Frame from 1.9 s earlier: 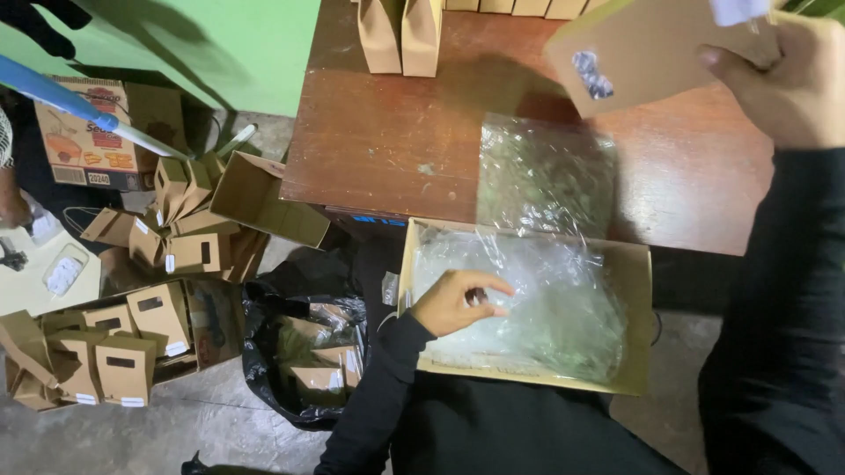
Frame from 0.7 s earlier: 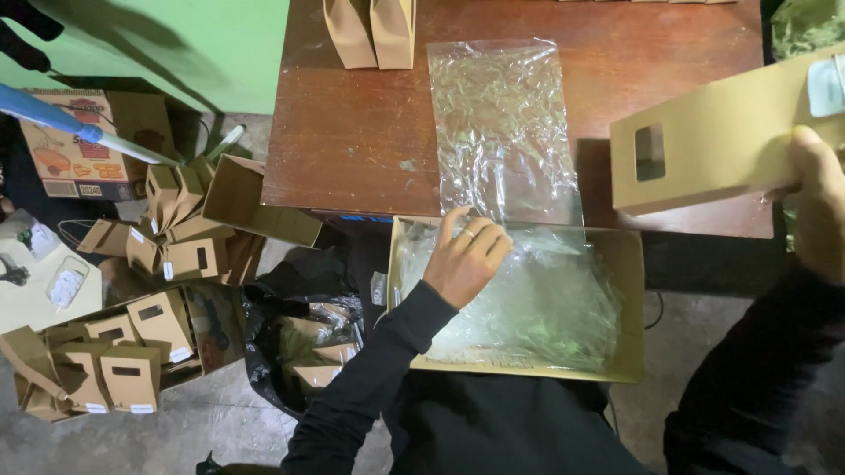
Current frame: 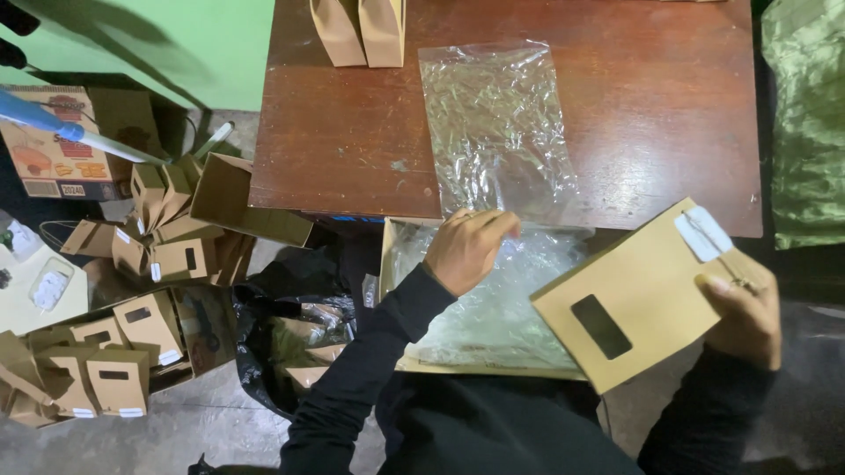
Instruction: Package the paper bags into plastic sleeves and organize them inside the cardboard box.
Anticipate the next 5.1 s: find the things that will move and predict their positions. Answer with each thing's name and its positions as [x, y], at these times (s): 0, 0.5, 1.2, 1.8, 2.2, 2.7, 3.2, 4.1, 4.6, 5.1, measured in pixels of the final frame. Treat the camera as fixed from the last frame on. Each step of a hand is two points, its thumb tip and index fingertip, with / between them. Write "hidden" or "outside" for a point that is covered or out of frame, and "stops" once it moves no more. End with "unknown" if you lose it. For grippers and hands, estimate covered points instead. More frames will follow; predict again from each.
brown paper bag with window and white tag: [643, 296] [613, 272] [624, 239] [603, 228] [589, 231] [588, 229] [566, 223] [502, 210] [497, 213] [490, 194]
clear plastic sleeve: [499, 136] [503, 131] [483, 124] [465, 121] [447, 126] [445, 127] [435, 141] [444, 163] [448, 170] [455, 169]
left hand: [488, 232]/[510, 236] [487, 240]/[533, 205] [494, 241]/[536, 199] [493, 237]/[508, 197] [510, 240]/[528, 209] [538, 274]/[520, 207] [463, 247]/[460, 247] [503, 268]/[486, 292] [476, 233]/[485, 255] [510, 272]/[504, 291]
right hand: [710, 283]/[694, 234] [666, 282]/[666, 289] [666, 281]/[692, 243] [644, 279]/[659, 248] [607, 282]/[642, 246] [596, 282]/[627, 253] [586, 279]/[610, 250] [530, 292]/[527, 284] [529, 290]/[523, 283] [523, 272]/[523, 283]

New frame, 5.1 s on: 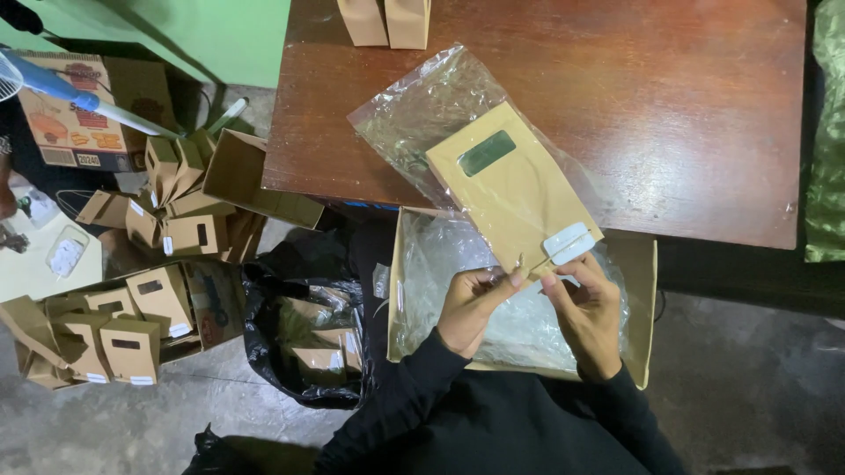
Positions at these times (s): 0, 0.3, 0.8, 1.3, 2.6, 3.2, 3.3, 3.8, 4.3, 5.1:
brown paper bag with window and white tag: [514, 189] [504, 185] [485, 178] [525, 258] [537, 293] [523, 298] [550, 295] [541, 302] [549, 319] [536, 296]
clear plastic sleeve: [478, 161] [474, 164] [479, 177] [559, 289] [546, 287] [550, 298] [564, 298] [552, 297] [560, 308] [544, 284]
left hand: [531, 272]/[522, 291] [536, 280]/[534, 290] [517, 297]/[518, 299] [487, 373]/[485, 347] [481, 284]/[466, 265] [546, 336]/[522, 263] [587, 332]/[546, 279] [561, 277]/[533, 276] [596, 279]/[566, 278] [611, 294]/[573, 291]
right hand: [543, 272]/[542, 283] [540, 264]/[544, 270] [581, 253]/[592, 235] [698, 330]/[731, 330] [657, 270]/[654, 271] [634, 285]/[619, 283] [622, 290]/[613, 283] [563, 297]/[568, 267] [554, 298]/[561, 286] [573, 290]/[575, 281]

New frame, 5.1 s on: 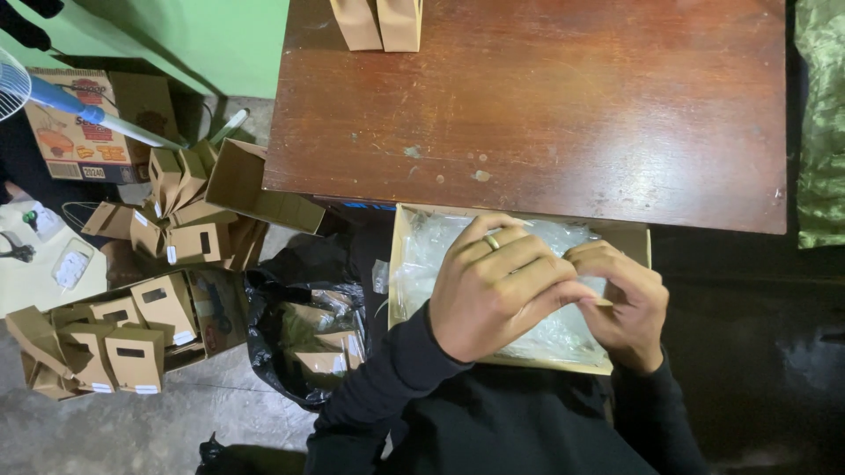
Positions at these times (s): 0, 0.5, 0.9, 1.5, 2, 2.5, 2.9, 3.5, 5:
brown paper bag with window and white tag: [527, 292] [521, 280] [524, 266] [531, 256] [523, 246] stops
clear plastic sleeve: [535, 280] [527, 269] [529, 242] [532, 227] [528, 207] [527, 211] [529, 218] stops
left hand: [595, 284]/[560, 283] [466, 241]/[445, 239] [490, 217]/[472, 200] [489, 179]/[483, 184] [481, 130]/[474, 135] [475, 125]/[470, 125] [471, 133]/[477, 127] [460, 136]/[469, 134] [460, 136]/[463, 130]
right hand: [563, 285]/[565, 277] [613, 252]/[612, 260] [621, 206]/[608, 215] [577, 173]/[577, 176] [589, 128]/[587, 125] [605, 128]/[603, 118] [608, 135]/[606, 121] [614, 139]/[608, 136] [593, 138]/[598, 135]

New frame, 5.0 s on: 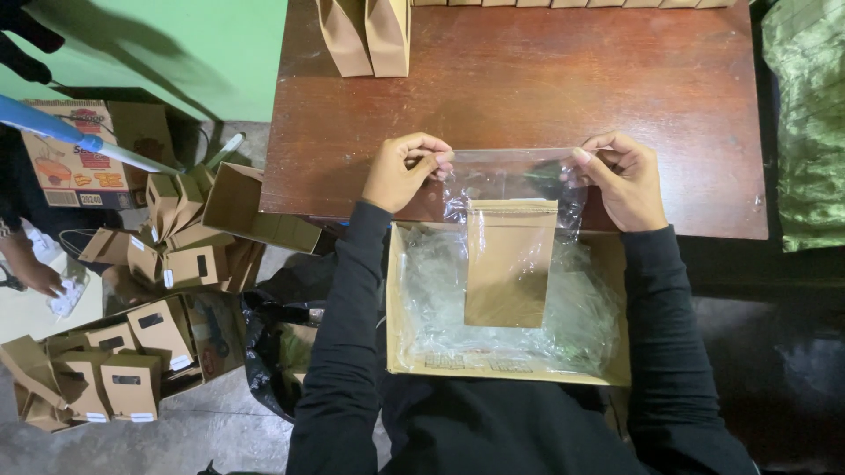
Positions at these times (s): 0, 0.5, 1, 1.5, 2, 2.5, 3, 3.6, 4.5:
left hand: [446, 153]/[449, 147] [465, 166]/[464, 154] [456, 162]/[459, 156] [454, 163]/[457, 156] [454, 163]/[459, 156] [452, 158]/[457, 155] [452, 159]/[455, 154] [448, 153]/[451, 134] [451, 167]/[455, 153]
right hand: [572, 151]/[576, 148] [572, 150]/[577, 148] [570, 161]/[571, 146] [569, 179]/[570, 139] [566, 163]/[570, 155] [570, 158]/[572, 156] [574, 160]/[571, 157] stops

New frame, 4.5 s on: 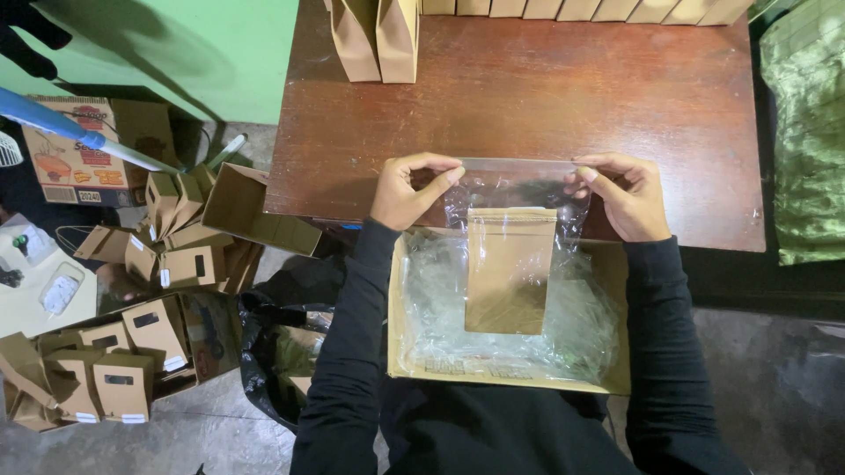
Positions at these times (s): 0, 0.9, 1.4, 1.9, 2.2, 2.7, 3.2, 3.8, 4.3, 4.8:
left hand: [457, 173]/[461, 159] [458, 174]/[466, 165] [453, 175]/[464, 162] [443, 177]/[459, 173] [456, 177]/[459, 171] [453, 169]/[457, 168] [449, 178]/[454, 167] [440, 168]/[457, 156] [444, 179]/[458, 167] [438, 179]/[452, 171]
right hand: [580, 172]/[576, 160] [582, 170]/[578, 158] [582, 172]/[578, 158] [587, 174]/[582, 171] [565, 175]/[571, 173] [564, 179]/[571, 154] [569, 181]/[573, 175] [572, 180]/[576, 176] [575, 181]/[580, 177] [574, 184]/[573, 185]

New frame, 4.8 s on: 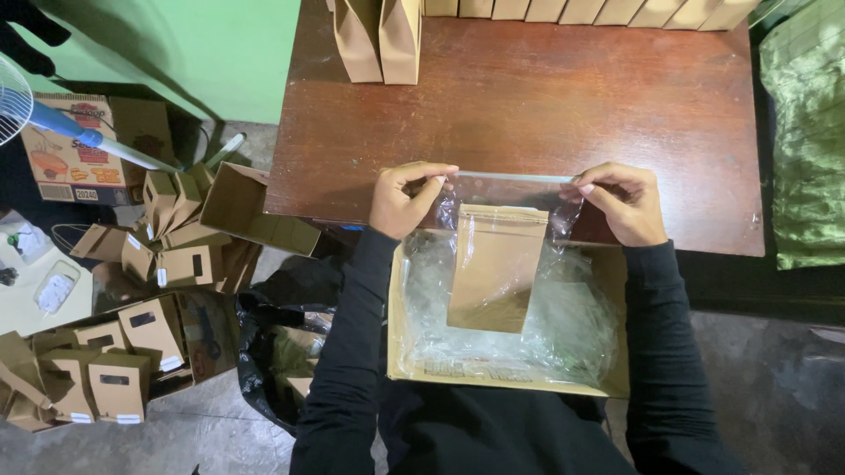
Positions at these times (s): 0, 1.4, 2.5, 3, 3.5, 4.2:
clear plastic sleeve: [502, 251] [496, 252] [495, 255] [495, 256] [494, 257] [513, 264]
left hand: [439, 179]/[453, 171] [443, 186]/[450, 191] [451, 180]/[459, 180] [436, 188]/[451, 183] [433, 194]/[449, 194] [453, 211]/[468, 206]
right hand: [574, 185]/[573, 187] [566, 195]/[565, 190] [557, 200]/[555, 192] [565, 201]/[562, 201] [557, 210]/[558, 205] [596, 238]/[594, 227]

